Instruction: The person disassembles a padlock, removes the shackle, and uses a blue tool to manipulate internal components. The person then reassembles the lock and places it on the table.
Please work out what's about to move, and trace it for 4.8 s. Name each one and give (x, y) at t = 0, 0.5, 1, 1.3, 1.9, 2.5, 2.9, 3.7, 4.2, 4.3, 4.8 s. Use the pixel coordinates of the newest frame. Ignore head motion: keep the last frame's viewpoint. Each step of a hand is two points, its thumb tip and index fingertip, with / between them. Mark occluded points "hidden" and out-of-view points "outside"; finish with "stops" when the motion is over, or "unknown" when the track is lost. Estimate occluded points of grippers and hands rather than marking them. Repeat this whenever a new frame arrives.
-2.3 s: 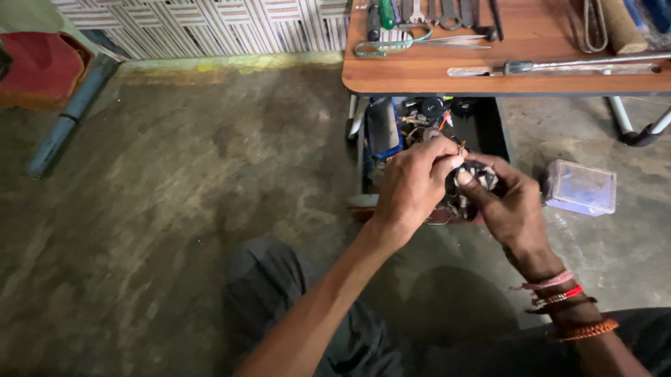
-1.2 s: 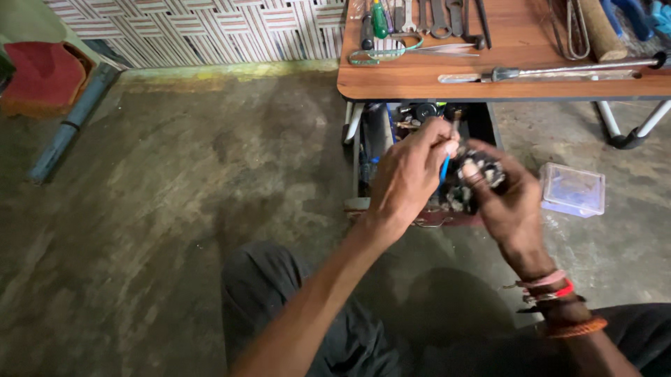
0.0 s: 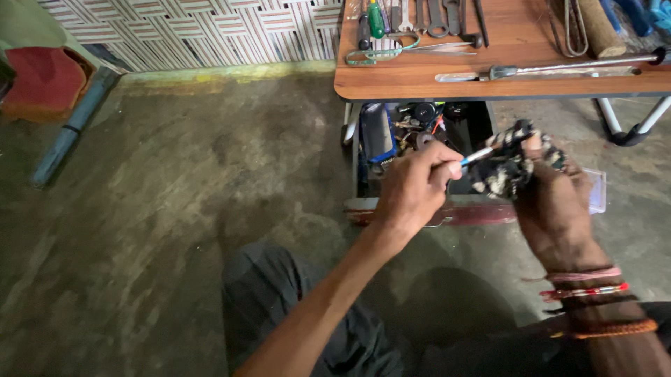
thin blue paintbrush: (465, 161) (472, 164) (467, 168) (453, 164) (507, 146) (454, 147) (444, 160) (472, 167) (442, 123) (461, 148) (469, 129)
black and beige patterned rag: (510, 165) (485, 183) (478, 188) (495, 178) (477, 187) (466, 192) (477, 166) (463, 184) (457, 152) (465, 154) (458, 174)
left hand: (452, 162)/(455, 156) (458, 167)/(460, 160) (452, 170)/(456, 164) (442, 166)/(447, 163) (455, 175)/(456, 170) (455, 135)/(449, 130) (445, 150)/(443, 145) (473, 157)/(471, 149) (448, 132)/(443, 129) (456, 136)/(451, 133) (469, 154)/(458, 138)
right hand: (528, 143)/(519, 138) (496, 154)/(489, 151) (486, 159)/(480, 155) (514, 151)/(499, 145) (484, 159)/(476, 159) (447, 188)/(455, 180) (481, 162)/(475, 150) (490, 158)/(479, 146) (455, 174)/(473, 168) (460, 173)/(469, 171) (483, 159)/(482, 171)

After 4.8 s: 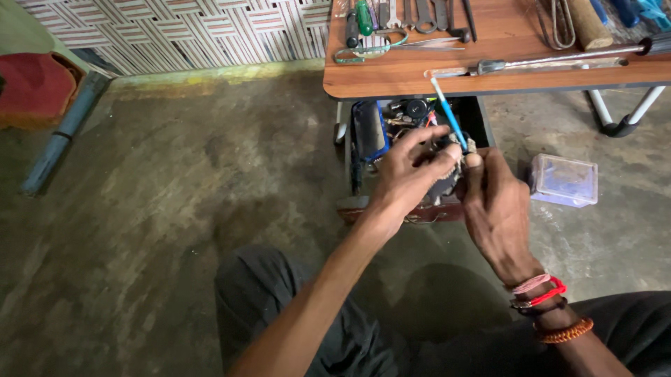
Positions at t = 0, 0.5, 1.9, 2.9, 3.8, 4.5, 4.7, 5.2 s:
thin blue paintbrush: (455, 127) (449, 135) (430, 170) (417, 139) (440, 141) (458, 149) (475, 151) (437, 131)
black and beige patterned rag: (447, 172) (447, 163) (416, 162) (441, 169) (369, 122) (440, 163) (444, 170) (441, 179)
left hand: (457, 152)/(445, 136) (430, 138)/(439, 143) (405, 141)/(410, 146) (441, 158)/(442, 157) (358, 117)/(366, 119) (437, 163)/(434, 149) (438, 177)/(436, 162) (441, 165)/(450, 170)
right hand: (470, 156)/(470, 168) (466, 160)/(476, 162) (443, 179)/(450, 183) (452, 176)/(456, 176) (463, 165)/(468, 170) (475, 146)/(472, 141) (495, 139)/(493, 140) (477, 154)/(476, 145)

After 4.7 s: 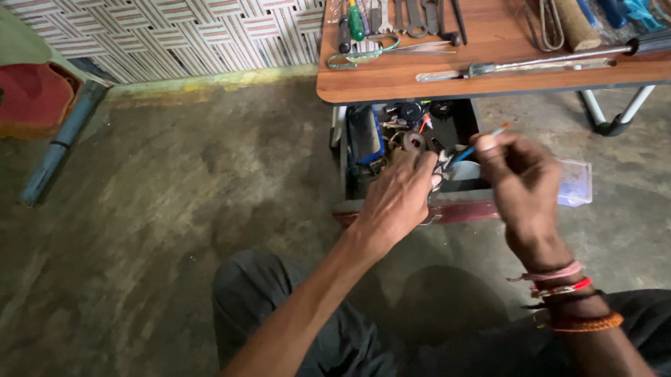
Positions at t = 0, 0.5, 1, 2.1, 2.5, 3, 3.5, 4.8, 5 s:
thin blue paintbrush: (467, 153) (429, 134) (424, 162) (485, 157) (488, 165) (487, 168) (472, 152) (426, 142) (418, 153)
black and beige patterned rag: (437, 172) (435, 181) (413, 168) (424, 195) (439, 207) (417, 193) (454, 209) (441, 176) (437, 175)
left hand: (432, 180)/(429, 164) (435, 168)/(444, 172) (410, 151)/(414, 159) (430, 194)/(420, 185) (449, 199)/(455, 193) (418, 180)/(424, 186) (472, 208)/(453, 202) (434, 181)/(441, 174) (435, 175)/(436, 171)
right hand: (486, 141)/(484, 142) (469, 156)/(468, 147) (447, 177)/(449, 169) (509, 137)/(508, 139) (518, 139)/(506, 140) (514, 142)/(504, 138) (475, 160)/(472, 157) (460, 181)/(454, 176) (457, 187)/(453, 183)

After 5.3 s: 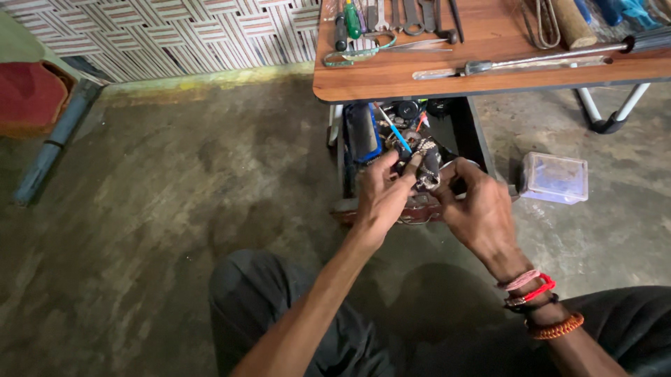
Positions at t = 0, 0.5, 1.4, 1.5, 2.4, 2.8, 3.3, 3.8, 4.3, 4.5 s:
thin blue paintbrush: (404, 145) (395, 145) (403, 167) (402, 165) (433, 136) (449, 100) (421, 129) (433, 130) (456, 120) (457, 146)
black and beige patterned rag: (424, 164) (409, 157) (373, 140) (371, 140) (421, 124) (427, 142) (436, 158) (450, 149) (460, 165) (481, 148)
left hand: (419, 158)/(419, 151) (405, 152)/(406, 152) (369, 151)/(365, 142) (366, 146)/(362, 142) (421, 108)/(424, 120) (425, 130)/(421, 119) (415, 106)/(415, 101) (430, 118)/(430, 107) (443, 134)/(442, 107) (448, 152)/(440, 131)
right hand: (437, 186)/(444, 183) (428, 190)/(439, 184) (435, 198)/(443, 191) (438, 194)/(443, 187) (449, 170)/(454, 170) (463, 164)/(461, 160) (454, 173)/(464, 162) (439, 160)/(462, 143) (449, 140)/(447, 145) (488, 103)/(474, 111)

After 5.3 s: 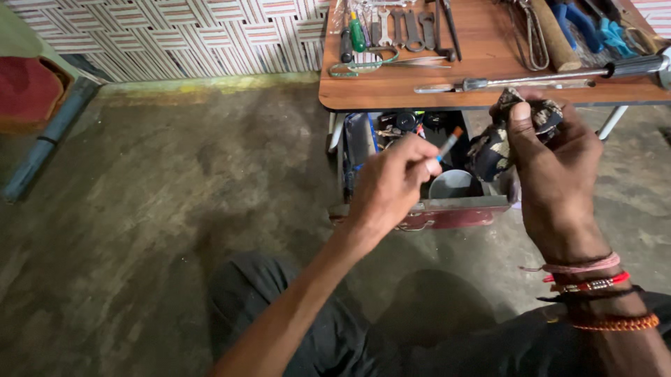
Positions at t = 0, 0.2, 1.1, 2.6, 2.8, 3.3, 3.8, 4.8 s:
thin blue paintbrush: (439, 157) (446, 137) (456, 146) (422, 135) (428, 125) (430, 22) (452, 45) (478, 2)
black and beige patterned rag: (507, 136) (460, 172) (472, 162) (447, 180) (449, 178) (499, 120) (489, 107) (506, 24)
left hand: (433, 162)/(430, 154) (441, 143)/(435, 134) (451, 153)/(448, 138) (424, 123)/(417, 122) (429, 121)/(433, 111) (423, 41)/(433, 24) (444, 65)/(464, 46) outside
right hand: (508, 116)/(507, 105) (447, 161)/(451, 138) (467, 133)/(468, 128) (438, 180)/(441, 167) (436, 180)/(437, 171) (479, 126)/(477, 108) (488, 65)/(470, 101) (482, 30)/(496, 20)

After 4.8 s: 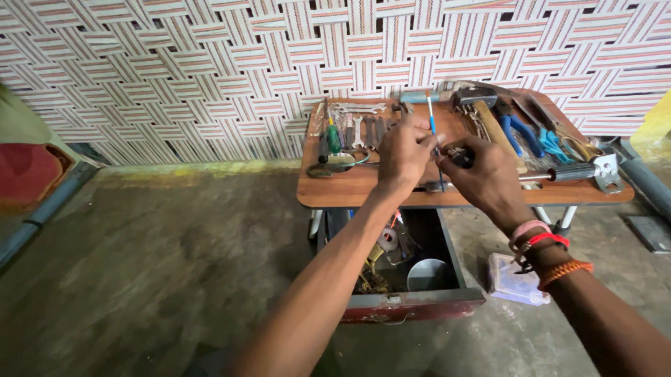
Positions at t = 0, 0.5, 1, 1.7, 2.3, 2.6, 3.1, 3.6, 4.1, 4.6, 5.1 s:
thin blue paintbrush: (434, 136) (433, 126) (422, 125) (429, 132) stops
black and beige patterned rag: (459, 156) (450, 132) (442, 137) (446, 137) stops
left hand: (441, 135)/(428, 128) (430, 131)/(428, 114) (425, 139)/(420, 128) (426, 143)/(422, 138) stops
right hand: (439, 160)/(451, 151) (432, 137)/(447, 135) (427, 140)/(445, 138) (429, 140)/(453, 148) (429, 143)/(455, 148) (429, 142)/(453, 150) (428, 144)/(454, 151) (428, 146)/(451, 150) (427, 142)/(452, 148) (428, 142)/(452, 147) (431, 141)/(449, 139)

